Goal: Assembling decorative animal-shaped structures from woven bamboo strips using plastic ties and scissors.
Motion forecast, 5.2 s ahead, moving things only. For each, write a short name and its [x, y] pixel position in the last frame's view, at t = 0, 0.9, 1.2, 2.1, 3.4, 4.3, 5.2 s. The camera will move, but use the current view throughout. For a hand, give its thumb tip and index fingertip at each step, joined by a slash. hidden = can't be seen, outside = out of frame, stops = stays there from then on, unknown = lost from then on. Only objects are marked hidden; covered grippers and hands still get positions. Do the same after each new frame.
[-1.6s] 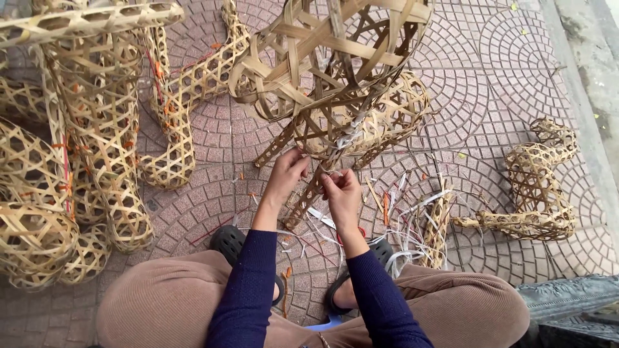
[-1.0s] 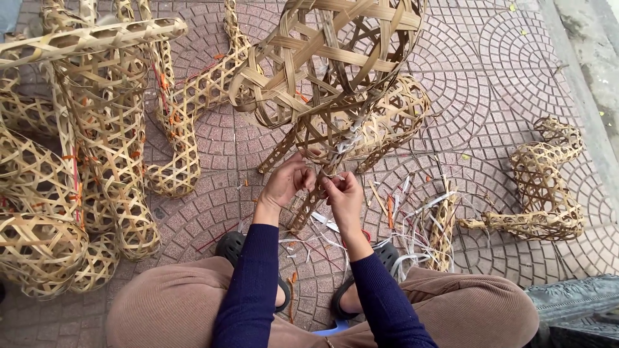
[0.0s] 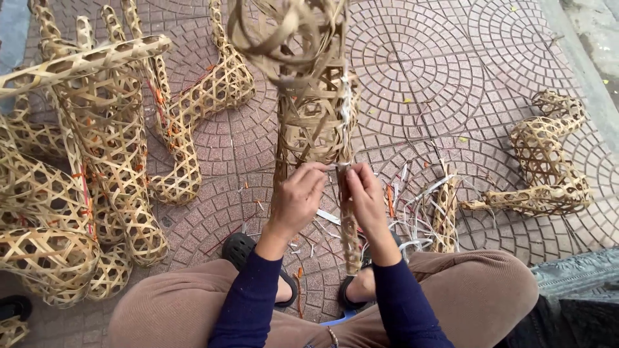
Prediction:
large woven bamboo animal frame: [313, 111] [322, 119] [324, 119] [313, 121] [305, 135] [319, 107] [317, 106]
white plastic tie: [334, 167] [313, 196] [319, 191] [313, 183] [299, 194] [339, 183] [326, 184]
left hand: [321, 177]/[327, 183] [330, 179]/[331, 178] [329, 179]/[331, 177] [309, 174]/[313, 174] [313, 172]/[318, 175] [321, 171]/[327, 167] [322, 176]/[322, 174]
right hand: [351, 173]/[342, 179] [338, 182]/[331, 170] [336, 173]/[334, 169] [330, 166]/[331, 169] [320, 190]/[325, 196] [332, 179]/[325, 176] [322, 172]/[321, 170]

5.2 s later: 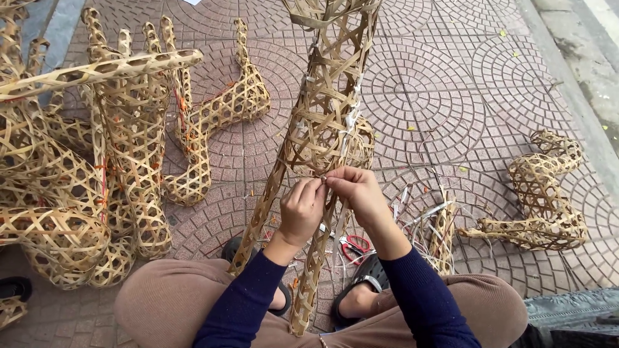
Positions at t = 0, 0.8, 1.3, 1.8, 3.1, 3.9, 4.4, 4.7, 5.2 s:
large woven bamboo animal frame: [324, 121] [313, 123] [317, 109] [329, 125] [330, 116] [322, 108] [334, 124] [348, 120] [351, 124]
red-handled scissors: [348, 244] [348, 244] [348, 244] [348, 244] [338, 250] [368, 153] [365, 205] [391, 221] [368, 185]
white plastic tie: [324, 180] [332, 153] [332, 153] hidden hidden hidden hidden hidden hidden
left hand: [323, 185]/[323, 182] [283, 181]/[258, 155] [294, 184]/[284, 174] [299, 185]/[293, 176] [330, 183]/[328, 184] [332, 168]/[336, 166] [334, 180]/[340, 183] [336, 182]/[341, 176] [337, 181]/[344, 184]
right hand: [323, 178]/[322, 177] [306, 242]/[319, 203] [334, 199]/[336, 180] [331, 195]/[337, 200] [342, 259]/[342, 253] [350, 163]/[370, 143] [350, 212]/[363, 198] [381, 242]/[382, 228] [371, 191]/[364, 192]

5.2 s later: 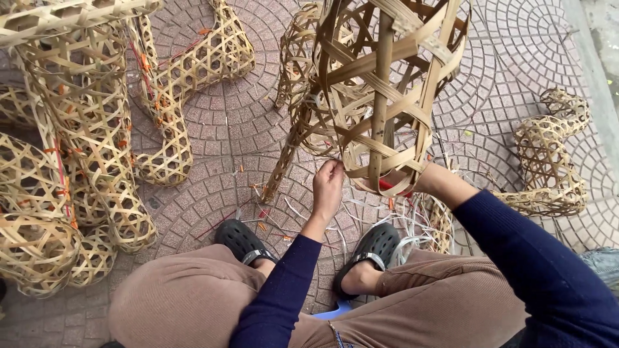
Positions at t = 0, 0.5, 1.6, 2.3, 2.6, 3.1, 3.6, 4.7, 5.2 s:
large woven bamboo animal frame: [358, 97] [351, 102] [347, 97] [345, 106] [337, 101] [325, 100] [333, 126] [345, 137] [345, 116]
red-handled scissors: [385, 184] [372, 189] [377, 222] [380, 214] [380, 208] [416, 182] [420, 198] stops
left hand: [341, 166]/[349, 169] [339, 174]/[348, 170] [320, 162]/[319, 162] [319, 165]/[319, 167] [317, 173]/[318, 175] [280, 182]/[269, 176] [290, 173]/[282, 155] [287, 176]/[281, 159] [295, 180]/[284, 164]
right hand: [382, 180]/[372, 179] [363, 188]/[356, 188] [356, 224]/[370, 216] [368, 216]/[382, 212] [367, 218]/[385, 210] [413, 194]/[416, 184] [327, 178]/[333, 165] [361, 169]/[365, 170] unknown

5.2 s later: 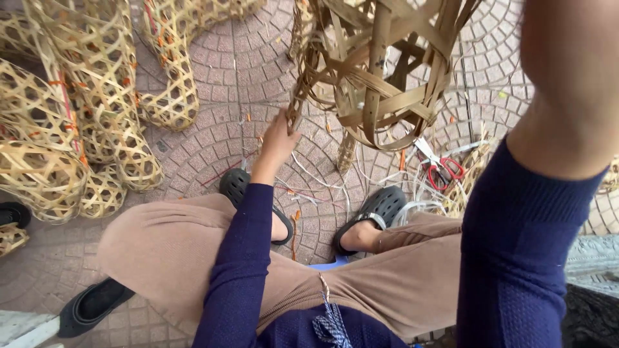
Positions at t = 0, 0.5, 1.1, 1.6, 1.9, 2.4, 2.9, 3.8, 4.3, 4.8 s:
large woven bamboo animal frame: [363, 63] [351, 18] [362, 15] [363, 39] [381, 49] [362, 81] [369, 82] [370, 84] [360, 81] [364, 85]
left hand: [302, 131]/[292, 114] [293, 129]/[291, 120] [298, 132]/[292, 115] [294, 133]/[281, 117] [317, 139]/[306, 110] [305, 126]/[297, 110] [305, 122]/[300, 119] [307, 124]/[301, 122] [301, 132]/[295, 120] [301, 131]/[296, 120]

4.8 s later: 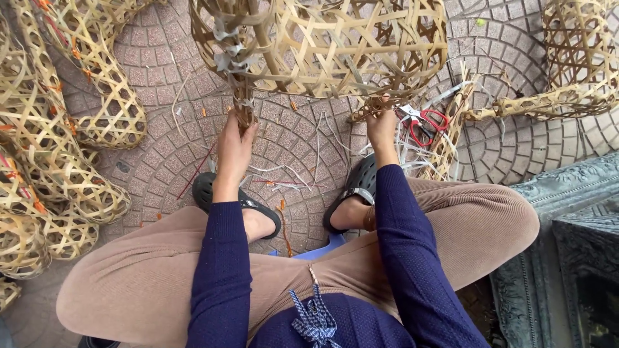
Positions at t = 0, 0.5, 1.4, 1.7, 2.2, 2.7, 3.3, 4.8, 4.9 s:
large woven bamboo animal frame: [319, 48] [329, 52] [331, 49] [330, 47] [357, 14] [298, 55] [298, 55] [301, 78] [308, 80]
short bamboo strip: hidden hidden hidden hidden hidden [374, 105] [374, 105] [398, 68] [393, 39]
left hand: [252, 125]/[245, 114] [260, 130]/[240, 106] [261, 139]/[239, 114] [261, 140]/[239, 115] [197, 80]/[173, 53] [315, 149]/[324, 159] [314, 128]/[310, 159] [319, 180]/[304, 170] [324, 183]/[310, 171]
right hand: [363, 114]/[366, 103] [367, 132]/[378, 111] [360, 127]/[383, 107] [359, 124]/[381, 107] [352, 111]/[360, 99] [322, 142]/[314, 130] [310, 155]/[308, 141] [393, 79]/[404, 70] [387, 61]/[388, 52]

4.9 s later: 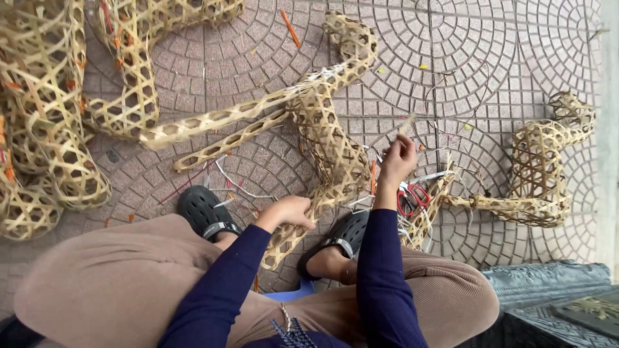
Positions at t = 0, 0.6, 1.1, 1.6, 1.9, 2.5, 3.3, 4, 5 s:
short bamboo strip: [405, 129] [326, 156] [324, 153] [328, 160] [323, 156] stops
left hand: [314, 232]/[301, 217] [312, 144]/[306, 129] [326, 143]/[318, 137] [317, 138]/[317, 144] [318, 144]/[317, 142] [325, 148]/[315, 144] [323, 149]/[314, 146] [325, 147]/[315, 145] [312, 132]/[316, 143]
right hand: [394, 143]/[397, 136] [327, 164]/[324, 153] [328, 161]/[326, 154] [328, 158]/[325, 155] [322, 162]/[320, 167] [320, 161]/[320, 166] [319, 160]/[319, 164] [322, 160]/[320, 163] [327, 168]/[327, 171]

